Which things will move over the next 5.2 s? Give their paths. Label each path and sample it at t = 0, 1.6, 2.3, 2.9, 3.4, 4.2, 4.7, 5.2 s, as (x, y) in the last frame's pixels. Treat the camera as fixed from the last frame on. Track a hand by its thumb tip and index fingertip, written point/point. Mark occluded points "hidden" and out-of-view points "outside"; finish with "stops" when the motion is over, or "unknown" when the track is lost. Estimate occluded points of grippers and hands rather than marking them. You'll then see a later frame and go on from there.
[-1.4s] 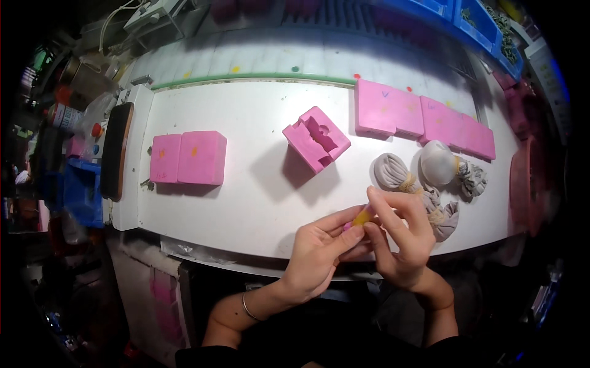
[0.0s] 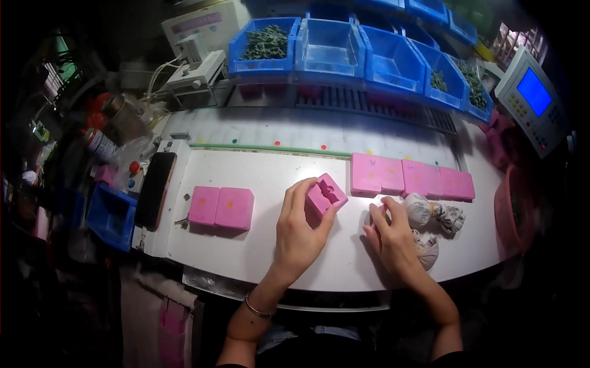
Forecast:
pink rubber mold: (325, 196) (333, 232) (333, 232) (333, 233) (333, 233) (331, 229) (331, 230) (338, 235)
pink and yellow mold core: (380, 212) (353, 239) (353, 239) (353, 239) (353, 239) (353, 239) (349, 247) (360, 250)
tied cloth powder bag: (415, 239) (401, 237) (360, 227) (369, 217) (355, 237) (365, 215) (397, 230) (397, 230)
left hand: (332, 207)/(312, 179) (336, 272)/(332, 200) (335, 273)/(328, 200) (333, 273)/(329, 198) (334, 277)/(329, 202) (333, 259)/(327, 196) (323, 243)/(332, 200) (332, 247)/(343, 226)
right hand: (368, 231)/(377, 205) (401, 244)/(386, 215) (359, 243)/(342, 227) (371, 233)/(352, 214) (359, 256)/(337, 237) (369, 233)/(351, 212) (354, 263)/(356, 230) (362, 261)/(360, 230)

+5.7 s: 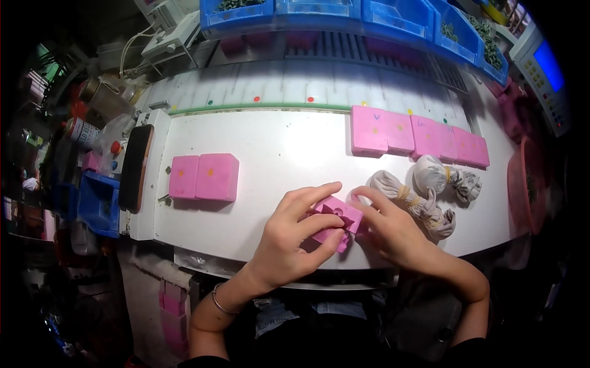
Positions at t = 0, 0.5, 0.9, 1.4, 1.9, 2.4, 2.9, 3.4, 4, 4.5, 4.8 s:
pink rubber mold: (336, 221) (338, 226) (339, 233) (334, 223) (334, 223) (334, 223) (306, 215) (314, 210) (315, 207) (312, 218) (307, 216)
pink and yellow mold core: (359, 210) (365, 210) (370, 211) (357, 201) (333, 195) (333, 200) (328, 192) (322, 211) hidden hidden hidden
left hand: (335, 235)/(339, 222) (339, 260)/(336, 225) (335, 253)/(341, 200) (307, 231)/(324, 198) (343, 235)/(317, 180) (348, 241)/(326, 183) (317, 239)/(312, 185) (309, 244)/(303, 191) (322, 242)/(307, 177) (319, 233)/(307, 193) (316, 242)/(310, 198)
right hand: (363, 233)/(352, 205) (371, 227)/(353, 197) (377, 223)/(365, 199) (351, 239)/(358, 146) (350, 224)/(338, 181) (344, 223)/(338, 181) (329, 222)/(328, 149) (333, 236)/(323, 182) (330, 224)/(322, 179) (324, 238)/(316, 182) (330, 232)/(317, 196)

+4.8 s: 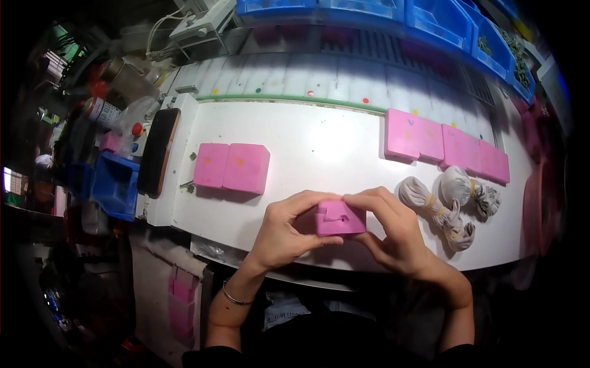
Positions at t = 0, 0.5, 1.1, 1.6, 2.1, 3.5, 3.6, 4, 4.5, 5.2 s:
pink rubber mold: (340, 218) (335, 219) (192, 65) (200, 58) (207, 46) hidden hidden hidden hidden hidden
pink rubber mold: (246, 168) (246, 168) (246, 168) (246, 168) (269, 189) (355, 222) (352, 220) (334, 221) (327, 223) (350, 188)
larger pink and yellow core half: hidden hidden hidden hidden hidden hidden (357, 215) (343, 210) (345, 214) (349, 220)
smaller pink and yellow core half: hidden hidden hidden hidden hidden hidden (356, 231) (341, 233) (342, 239) (369, 225)
green wax ring: hidden hidden hidden hidden hidden hidden (347, 223) (334, 223) (336, 225) (363, 223)
left hand: (342, 242)/(340, 198) (313, 209)/(347, 199) (207, 70)/(208, 70) (218, 61)/(199, 60) (280, 204)/(282, 167) (347, 243)/(344, 186) (344, 241)/(338, 183) (326, 241)/(320, 193) (323, 237)/(319, 191) (354, 251)/(355, 188)
right hand: (357, 234)/(349, 197) (358, 229)/(350, 187) (346, 221)/(338, 200) (343, 226)/(332, 212) (321, 231)/(320, 219) (364, 241)/(370, 218) (368, 240)/(373, 218) (357, 241)/(350, 224) (354, 243)/(345, 202) (351, 242)/(376, 208)

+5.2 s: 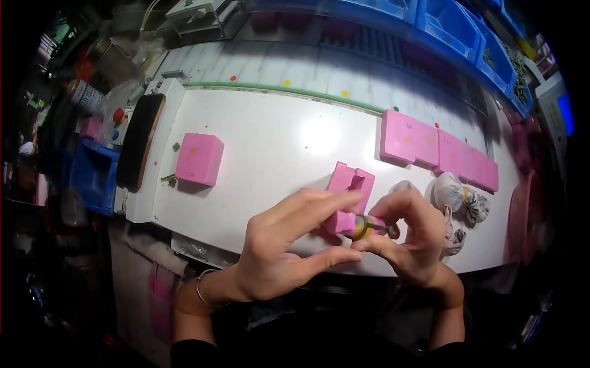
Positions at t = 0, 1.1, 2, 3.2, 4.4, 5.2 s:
larger pink and yellow core half: (348, 224) (341, 255) (340, 251) (335, 273) (330, 269) (335, 282)
smaller pink and yellow core half: (370, 230) (372, 257) (385, 219) stops
green wax ring: (362, 227) (362, 261) (357, 252) (375, 268) (371, 258) (395, 260)
green wax stem: (385, 228) (360, 232) (352, 229) (409, 268) hidden (356, 237)
left hand: (352, 256)/(357, 191) (347, 266)/(346, 242) (338, 262)/(343, 234) (372, 287)/(371, 244) (366, 270)/(369, 240) (374, 279)/(379, 247)
right hand: (349, 246)/(375, 212) (362, 278)/(364, 250) (387, 229)/(391, 208) (404, 265)/(353, 228) (378, 271)/(378, 257) (376, 276)/(377, 262)

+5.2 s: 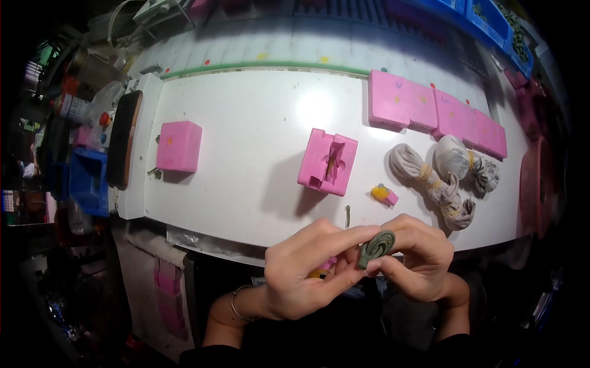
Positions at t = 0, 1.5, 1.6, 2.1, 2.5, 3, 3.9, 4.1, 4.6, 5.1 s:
larger pink and yellow core half: (322, 269) (296, 254) (296, 253) hidden hidden hidden (286, 190) (276, 200) (340, 233) (360, 240)
smaller pink and yellow core half: (383, 195) (383, 195) (383, 195) (383, 195) (383, 195) (383, 195) (383, 195) (383, 195) (377, 223) (379, 236)
green wax ring: (377, 247) (309, 200) (307, 197) (325, 230) (282, 248) (332, 219) outside hidden hidden hidden
left hand: (368, 265)/(369, 227) (348, 253)/(334, 210) (348, 254)/(335, 209) (353, 251)/(345, 200) (339, 273)/(325, 231) (349, 242)/(338, 199) (292, 197)/(286, 178) (282, 212)/(278, 188) (336, 246)/(337, 213) (355, 244)/(365, 212)
right hand: (371, 261)/(369, 245) (350, 244)/(342, 222) (350, 242)/(343, 219) (367, 240)/(361, 223) (340, 261)/(330, 240) (380, 228)/(369, 207) (384, 0)/outside (405, 147)/(398, 132) (386, 227)/(384, 205) (391, 230)/(382, 220)

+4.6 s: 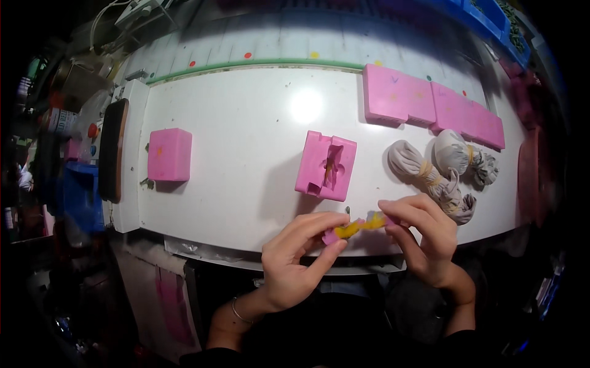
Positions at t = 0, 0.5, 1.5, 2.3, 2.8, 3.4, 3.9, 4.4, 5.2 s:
pink rubber mold: (325, 166) (325, 166) (325, 166) (325, 166) (341, 161) (337, 160) (351, 179) (347, 175) (348, 180)
tied cloth powder bag: (431, 178) (431, 178) (431, 178) (431, 178) (431, 178) (431, 178) (431, 178) (419, 174) (380, 158)
larger pink and yellow core half: (341, 232) (366, 238) (410, 169) hidden hidden hidden hidden (375, 194) (375, 194)
smaller pink and yellow core half: (379, 221) (382, 233) (414, 153) hidden hidden hidden hidden (370, 181) (370, 181)
left hand: (338, 245)/(337, 212) (358, 242)/(367, 210) (377, 220)/(382, 202) (382, 232)/(389, 214) (331, 169)/(325, 147) (338, 153)/(335, 128) (351, 206)/(343, 154) (353, 224)/(330, 124) (356, 225)/(333, 119)
right hand: (388, 223)/(385, 202) (394, 227)/(384, 216) (405, 186)/(425, 144) (402, 166)/(410, 136) (403, 154)/(400, 131) (370, 202)/(369, 167) (358, 129)/(356, 134) (426, 184)/(410, 154) (397, 191)/(375, 165)

